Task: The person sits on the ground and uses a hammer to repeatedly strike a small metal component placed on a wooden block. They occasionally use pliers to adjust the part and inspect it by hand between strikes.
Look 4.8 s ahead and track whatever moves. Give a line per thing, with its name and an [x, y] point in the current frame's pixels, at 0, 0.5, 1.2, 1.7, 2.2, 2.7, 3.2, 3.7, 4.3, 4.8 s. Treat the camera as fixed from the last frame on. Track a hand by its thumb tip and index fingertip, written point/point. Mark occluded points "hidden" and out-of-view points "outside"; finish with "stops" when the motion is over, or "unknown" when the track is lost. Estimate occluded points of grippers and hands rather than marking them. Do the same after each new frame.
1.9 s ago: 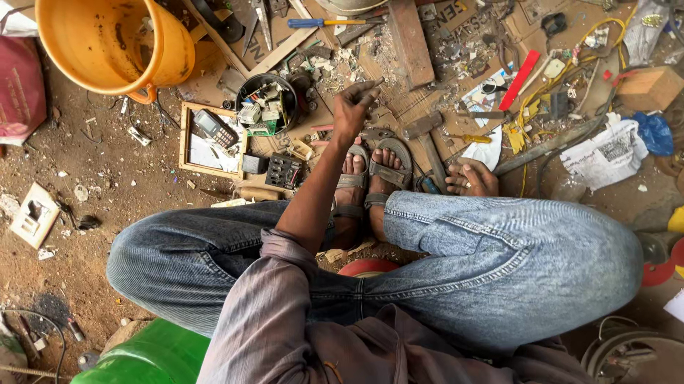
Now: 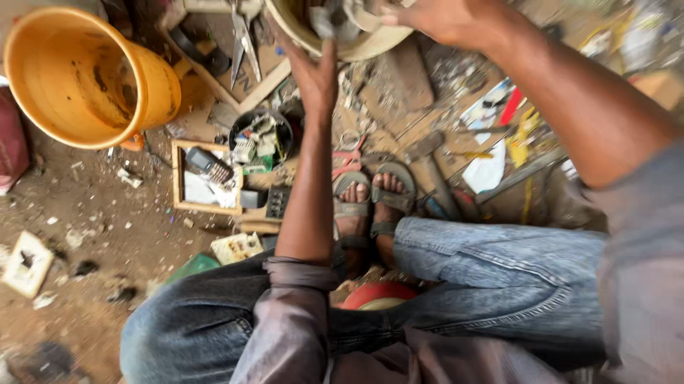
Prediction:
hammer with wooden handle: [432, 167] [432, 167] [432, 167] [432, 167] [446, 176] [445, 118] [447, 104] [478, 96] [472, 94] [436, 88]
small curved metal part: hidden [559, 218] [562, 236] [401, 114] [414, 92] hidden hidden hidden [415, 82] [401, 81]
cream plastic bucket: [340, 19] [392, 202] [392, 202] [392, 202] hidden hidden hidden hidden hidden hidden
left hand: [333, 42]/[273, 22] [526, 231]/[505, 198] [529, 246]/[530, 209] [393, 118]/[395, 112] [402, 99]/[405, 88] [397, 96]/[403, 88] [395, 91]/[401, 82] [399, 91]/[401, 86] [410, 86]/[405, 96] [405, 82]/[397, 88]

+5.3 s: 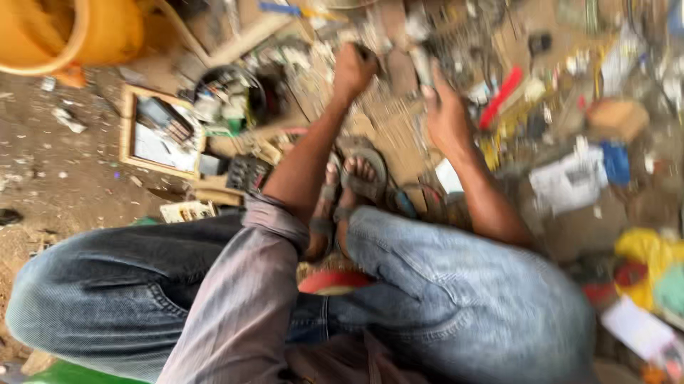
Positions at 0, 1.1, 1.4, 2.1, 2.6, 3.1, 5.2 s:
hammer with wooden handle: [421, 59] [427, 53] [449, 46] [417, 46] [453, 80] [425, 59] [413, 133]
small curved metal part: hidden hidden [387, 39] [373, 21] [387, 36] [383, 40] hidden
left hand: [379, 42]/[378, 50] [365, 45]/[379, 29] [371, 43]/[380, 27] [360, 42]/[374, 25] [374, 47]/[375, 51] [376, 46]/[374, 49] [368, 61]/[368, 57]
right hand: [420, 72]/[431, 39] [432, 86]/[446, 57] [454, 73]/[471, 36] [430, 85]/[444, 54] [449, 110]/[456, 85] [424, 93]/[442, 57] [394, 129]/[428, 97]

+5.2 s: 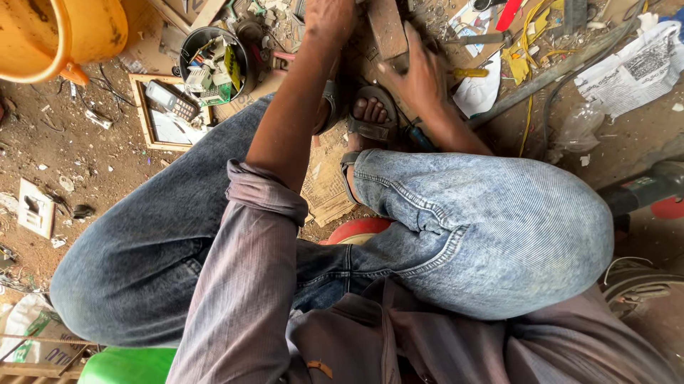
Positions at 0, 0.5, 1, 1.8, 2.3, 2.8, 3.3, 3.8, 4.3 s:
hammer with wooden handle: [402, 70] [415, 79] [433, 79] [428, 22] [440, 10] [416, 0] [423, 22] [400, 33] [404, 26]
right hand: [379, 69]/[408, 23] [402, 109]/[429, 74] [439, 113]/[448, 96] [429, 43]/outside [448, 45]/[455, 8] [434, 45]/[440, 9] [443, 66]/[445, 32] [413, 64]/[423, 24] [421, 72]/[430, 34]

